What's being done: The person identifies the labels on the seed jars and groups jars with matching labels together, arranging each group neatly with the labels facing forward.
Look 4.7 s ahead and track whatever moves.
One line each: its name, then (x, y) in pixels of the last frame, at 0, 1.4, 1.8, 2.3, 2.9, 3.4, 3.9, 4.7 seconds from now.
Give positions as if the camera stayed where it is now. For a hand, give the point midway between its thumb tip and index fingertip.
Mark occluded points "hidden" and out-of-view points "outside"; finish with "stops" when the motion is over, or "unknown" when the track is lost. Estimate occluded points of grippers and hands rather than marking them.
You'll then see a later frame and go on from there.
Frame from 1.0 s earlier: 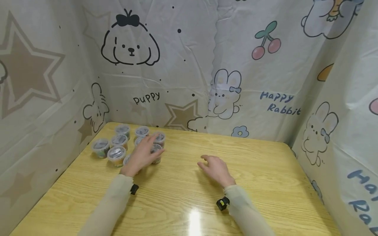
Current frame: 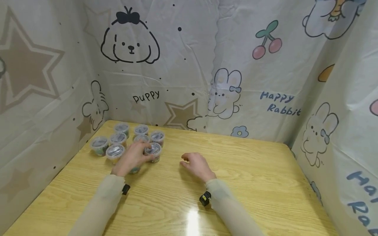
small lidded seed jar with purple label: (154, 152) (156, 151) (156, 151) (159, 149) (175, 148) (185, 143) (190, 142) (189, 144)
left hand: (154, 151) (158, 149) (159, 150) (163, 147) (177, 145) (186, 141) (191, 139) (190, 139)
right hand: (181, 159) (164, 153) (164, 154) (168, 151) (179, 148) (187, 144) (188, 143) (192, 141)

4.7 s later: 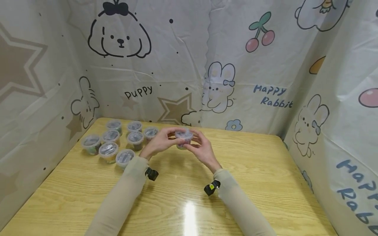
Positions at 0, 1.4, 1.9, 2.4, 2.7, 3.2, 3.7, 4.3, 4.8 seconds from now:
small lidded seed jar with purple label: (184, 140) (185, 139) (187, 139) (188, 138) (189, 137) (196, 130) (203, 127) (208, 129) (208, 129)
left hand: (185, 135) (184, 135) (185, 135) (186, 136) (186, 133) (184, 135) (184, 143) (184, 148) (184, 148)
right hand: (186, 136) (191, 136) (188, 137) (188, 138) (189, 136) (196, 132) (203, 130) (207, 133) (208, 132)

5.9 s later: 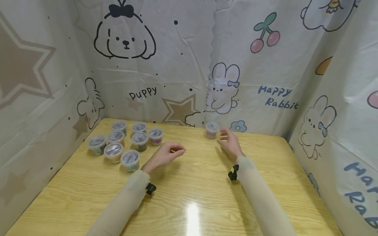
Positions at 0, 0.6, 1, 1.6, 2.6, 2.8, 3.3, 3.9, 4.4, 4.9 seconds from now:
small lidded seed jar with green label: (131, 161) (131, 161) (131, 161) (131, 161) (131, 161) (133, 161) (133, 160) (138, 159) (152, 146) (173, 146)
left hand: (185, 150) (181, 152) (169, 150) (153, 149) (141, 157) (138, 159) (137, 160) (142, 157) (157, 145) (175, 145)
right hand: (217, 135) (201, 149) (191, 155) (180, 160) (165, 161) (158, 161) (146, 160) (148, 158) (160, 147) (174, 145)

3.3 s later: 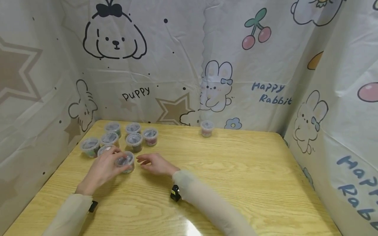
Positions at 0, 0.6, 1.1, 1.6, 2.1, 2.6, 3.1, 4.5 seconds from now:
small lidded seed jar with green label: (126, 162) (131, 160) (145, 147) (166, 146) (178, 145) (183, 146) (184, 145) (187, 147)
left hand: (131, 161) (136, 158) (150, 145) (169, 145) (174, 142) (180, 143) (183, 143) (186, 144)
right hand: (140, 161) (143, 159) (154, 147) (168, 144) (179, 143) (184, 143) stops

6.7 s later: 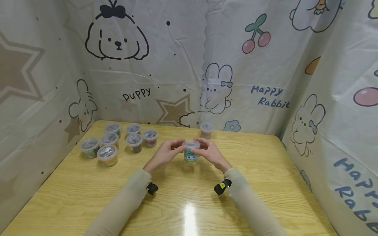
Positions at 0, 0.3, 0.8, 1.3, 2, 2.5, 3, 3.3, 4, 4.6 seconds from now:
small lidded seed jar with green label: (191, 151) (192, 150) (200, 147) (206, 144) stops
left hand: (186, 142) (187, 143) (183, 144) (176, 146) (173, 147) (173, 149) (173, 150) (172, 151) (166, 149) (149, 143)
right hand: (192, 144) (192, 144) (198, 143) (203, 140) (207, 141) (207, 141) (207, 140) (210, 137) (205, 137) (193, 147)

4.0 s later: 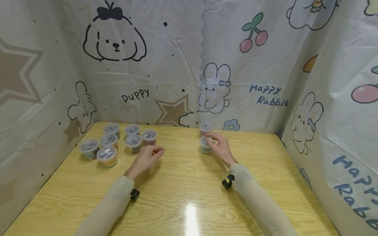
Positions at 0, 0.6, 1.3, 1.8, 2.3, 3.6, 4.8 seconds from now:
small lidded seed jar with orange label: (134, 144) (134, 144) (134, 144) (136, 143) (137, 142) (174, 146) (178, 143)
left hand: (165, 149) (149, 143) (140, 139) (139, 141) (141, 138) (176, 141) (178, 138)
right hand: (204, 137) (192, 147) (185, 155) (184, 155) (182, 156) (177, 147) (180, 146)

